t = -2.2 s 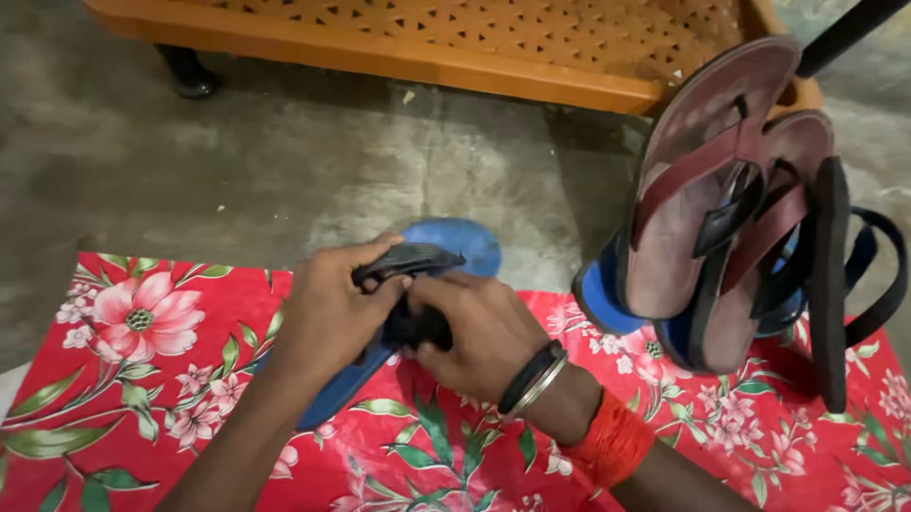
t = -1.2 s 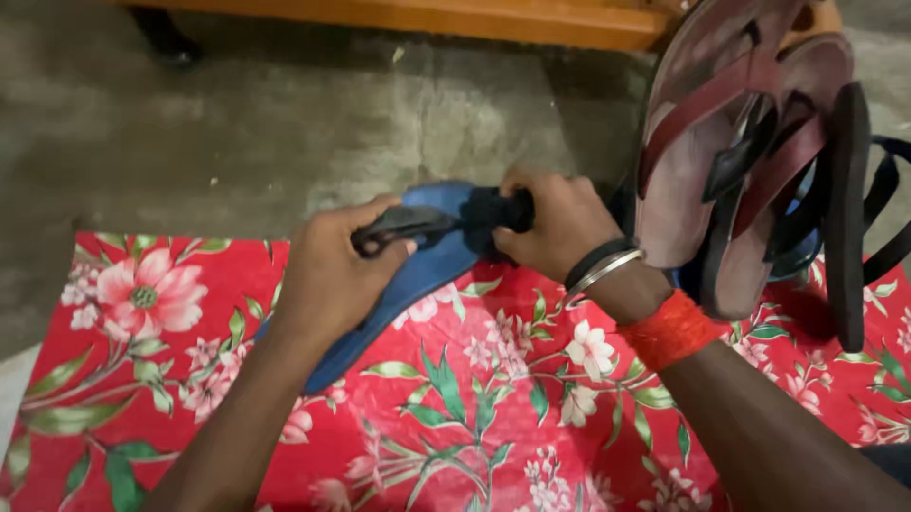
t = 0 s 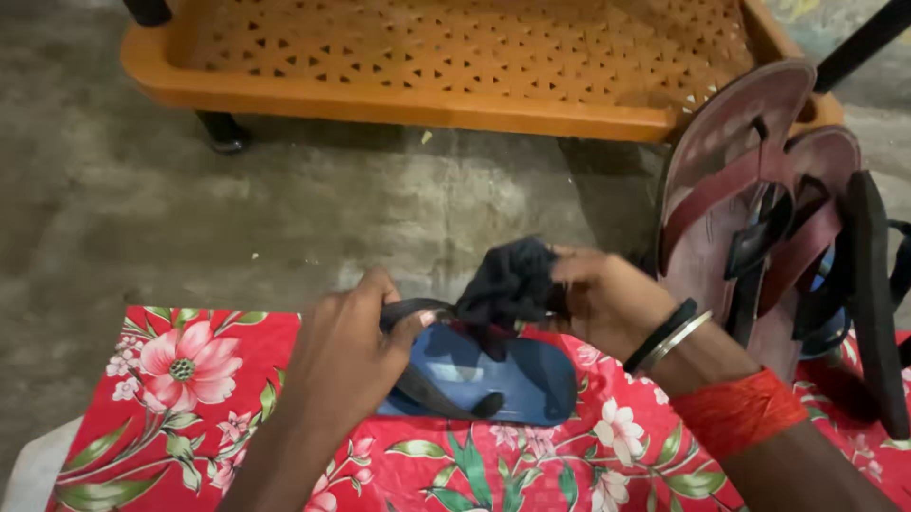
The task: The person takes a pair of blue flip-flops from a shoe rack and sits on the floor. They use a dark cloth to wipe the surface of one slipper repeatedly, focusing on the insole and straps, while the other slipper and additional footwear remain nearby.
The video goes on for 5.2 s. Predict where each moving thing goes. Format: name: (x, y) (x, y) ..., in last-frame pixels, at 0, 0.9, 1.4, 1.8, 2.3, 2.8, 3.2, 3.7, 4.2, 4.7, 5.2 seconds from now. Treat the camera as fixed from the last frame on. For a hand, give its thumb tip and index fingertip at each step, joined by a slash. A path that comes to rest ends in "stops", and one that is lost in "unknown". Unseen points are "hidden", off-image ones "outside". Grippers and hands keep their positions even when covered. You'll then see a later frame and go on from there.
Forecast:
blue flip-flop with dark straps: (441, 370) (427, 334) (439, 320) (455, 318) (453, 317) (454, 316) (456, 315) (443, 317) (458, 298) (439, 317) (434, 303)
dark cloth: (507, 287) (495, 304) (490, 303) (523, 286) (521, 309) (517, 303) (547, 285) (458, 322) (474, 311) (530, 273) (509, 277)
left hand: (428, 317)/(391, 305) (416, 317)/(416, 297) (449, 356)/(442, 282) (450, 363)/(430, 264) (448, 360)/(427, 262) (445, 359)/(431, 274) (446, 363)/(431, 274) (449, 357)/(431, 271) (448, 356)/(448, 268) (445, 362)/(426, 285) (442, 359)/(452, 299)
right hand: (550, 271)/(517, 261) (503, 308)/(492, 270) (502, 322)/(489, 281) (537, 303)/(534, 251) (545, 298)/(516, 281) (540, 301)/(513, 279) (567, 286)/(535, 262) (487, 327)/(457, 292) (491, 335)/(469, 304) (550, 283)/(546, 236) (541, 275)/(497, 229)

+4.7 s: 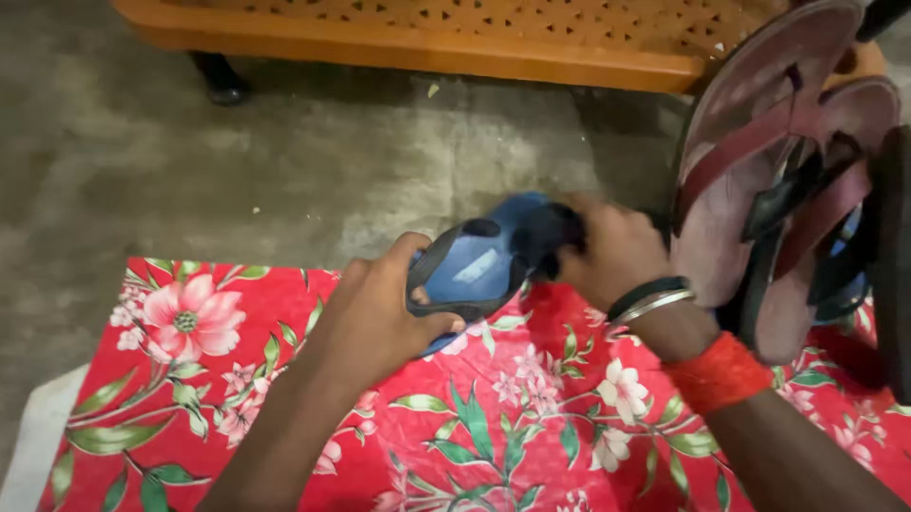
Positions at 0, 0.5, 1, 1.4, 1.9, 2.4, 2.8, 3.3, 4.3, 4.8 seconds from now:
blue flip-flop with dark straps: (453, 276) (447, 261) (452, 262) (438, 264) (431, 248) (453, 272) (448, 281) (448, 283) (454, 278) (454, 293)
dark cloth: (547, 233) (526, 235) (561, 220) (507, 241) (530, 223) (541, 240) (507, 264) (502, 271) (525, 260) (542, 240)
left hand: (458, 322)/(439, 244) (455, 320)/(467, 258) (460, 300)/(478, 273) (463, 292)/(478, 266) (442, 269)/(417, 210) (458, 297)/(442, 232) (452, 311)/(428, 226) (452, 315)/(431, 227) (450, 314)/(426, 219) (476, 303)/(426, 232)
right hand: (567, 244)/(565, 194) (561, 234)/(515, 184) (600, 222)/(563, 176) (557, 244)/(511, 211) (557, 236)/(540, 189) (574, 236)/(548, 211) (521, 277)/(502, 251) (536, 279)/(501, 259) (551, 275)/(527, 243) (561, 264)/(550, 223)

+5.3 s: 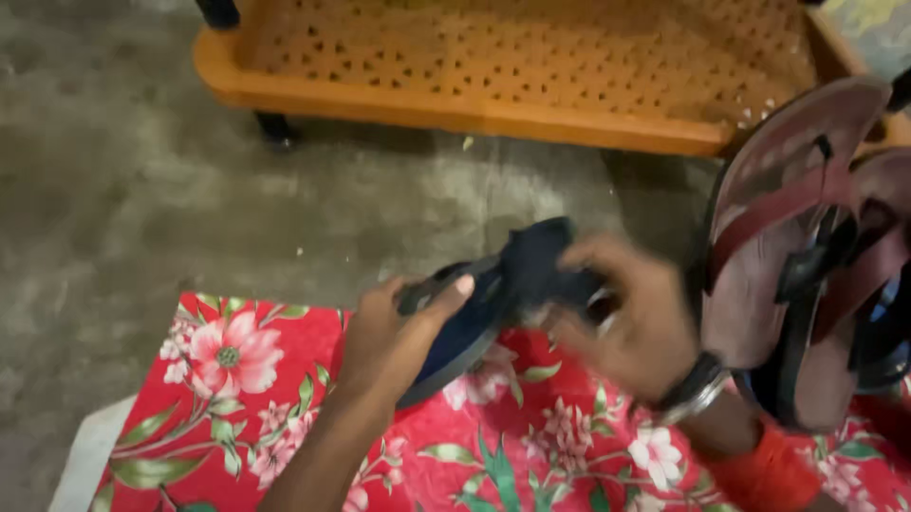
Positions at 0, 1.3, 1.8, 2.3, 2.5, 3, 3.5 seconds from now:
blue flip-flop with dark straps: (463, 320) (500, 338) (496, 331) (490, 336) (488, 337) (487, 335) (498, 343)
dark cloth: (547, 270) (437, 448) (450, 422) (575, 316) (580, 308) (469, 434) (588, 326)
left hand: (466, 283)/(440, 286) (499, 325)/(446, 307) (492, 314)/(441, 307) (483, 310)/(453, 311) (484, 310)/(461, 318) (481, 316)/(455, 299) (498, 353)/(469, 308)
right hand: (543, 315)/(553, 265) (468, 477)/(440, 445) (484, 452)/(457, 419) (597, 335)/(577, 297) (605, 320)/(591, 288) (498, 446)/(473, 424) (607, 331)/(613, 307)

